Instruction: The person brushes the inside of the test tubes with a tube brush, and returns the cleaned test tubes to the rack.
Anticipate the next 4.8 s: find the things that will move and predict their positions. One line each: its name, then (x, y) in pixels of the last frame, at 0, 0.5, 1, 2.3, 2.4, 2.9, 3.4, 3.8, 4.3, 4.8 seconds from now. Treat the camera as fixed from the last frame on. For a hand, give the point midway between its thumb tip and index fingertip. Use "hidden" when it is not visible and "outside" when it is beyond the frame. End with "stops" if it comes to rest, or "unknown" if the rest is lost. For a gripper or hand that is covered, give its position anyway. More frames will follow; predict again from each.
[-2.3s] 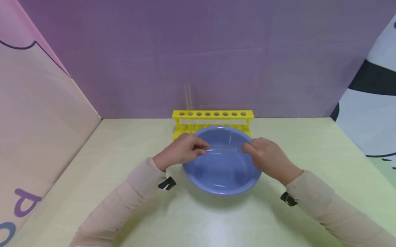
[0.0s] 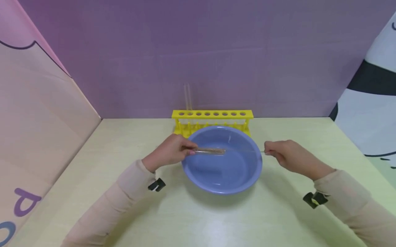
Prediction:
clear glass test tube: (192, 150) (191, 149) (189, 149) (184, 148) (184, 148) (182, 148) stops
wire-handled bristle tube brush: (222, 151) (225, 152) (230, 153) (241, 153) (242, 153) (244, 153) (245, 153) (246, 152) (249, 153) (252, 152)
left hand: (198, 152) (196, 152) (195, 151) (190, 150) (190, 150) (187, 151) stops
right hand: (269, 156) (272, 158) (277, 161) (291, 162) (291, 162) (291, 162) (290, 160) (290, 158) (296, 157) (300, 156)

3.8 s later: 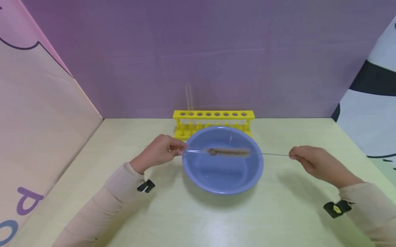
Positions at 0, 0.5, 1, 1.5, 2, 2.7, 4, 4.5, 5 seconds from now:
clear glass test tube: (180, 148) (178, 149) (180, 148) (182, 146) (184, 148) (185, 148) (189, 148) stops
wire-handled bristle tube brush: (247, 153) (250, 153) (253, 152) (254, 151) (250, 152) (243, 153) (236, 152) (231, 151) (227, 152)
left hand: (186, 152) (183, 152) (186, 152) (188, 150) (190, 151) (191, 151) (195, 151) stops
right hand: (291, 159) (297, 158) (301, 156) (300, 155) (294, 157) (289, 163) (283, 162) (277, 161) (270, 160)

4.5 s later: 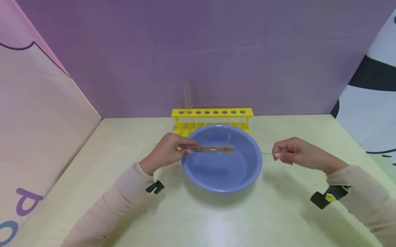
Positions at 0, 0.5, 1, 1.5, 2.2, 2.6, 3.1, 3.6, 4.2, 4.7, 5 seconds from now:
clear glass test tube: (189, 147) (189, 147) (190, 148) (191, 149) (193, 152) (195, 151) stops
wire-handled bristle tube brush: (230, 150) (226, 150) (223, 151) (221, 153) (212, 155) (209, 153) (204, 152) (201, 151) stops
left hand: (195, 150) (196, 149) (196, 151) (198, 152) (200, 153) (202, 153) stops
right hand: (276, 159) (270, 157) (268, 155) (267, 155) (258, 156) (252, 158) (247, 159) (243, 161) stops

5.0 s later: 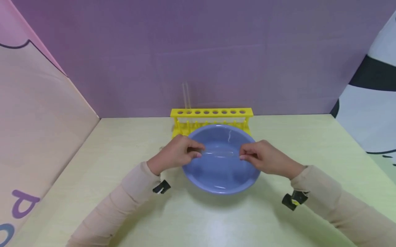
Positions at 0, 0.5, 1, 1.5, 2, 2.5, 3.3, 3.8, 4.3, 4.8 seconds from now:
clear glass test tube: (197, 151) (195, 148) (194, 149) (192, 150) (191, 150) (190, 150) (188, 147) (187, 146) (186, 145) (181, 145)
wire-handled bristle tube brush: (199, 150) (201, 149) (206, 151) (212, 152) (217, 152) (222, 153) (230, 153) (235, 152) stops
left hand: (204, 153) (203, 153) (202, 154) (199, 154) (199, 153) (198, 152) (195, 150) (195, 149) (193, 149) (189, 149)
right hand: (242, 161) (249, 157) (256, 155) (263, 154) (266, 156) (270, 160) (280, 164) (286, 163) (290, 163) (287, 165)

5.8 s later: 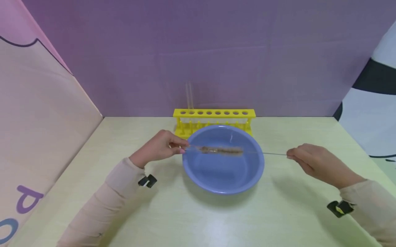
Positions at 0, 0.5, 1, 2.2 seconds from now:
wire-handled bristle tube brush: (241, 152) (243, 152) (246, 152) (254, 154)
right hand: (291, 158) (297, 156) (297, 159) (305, 165)

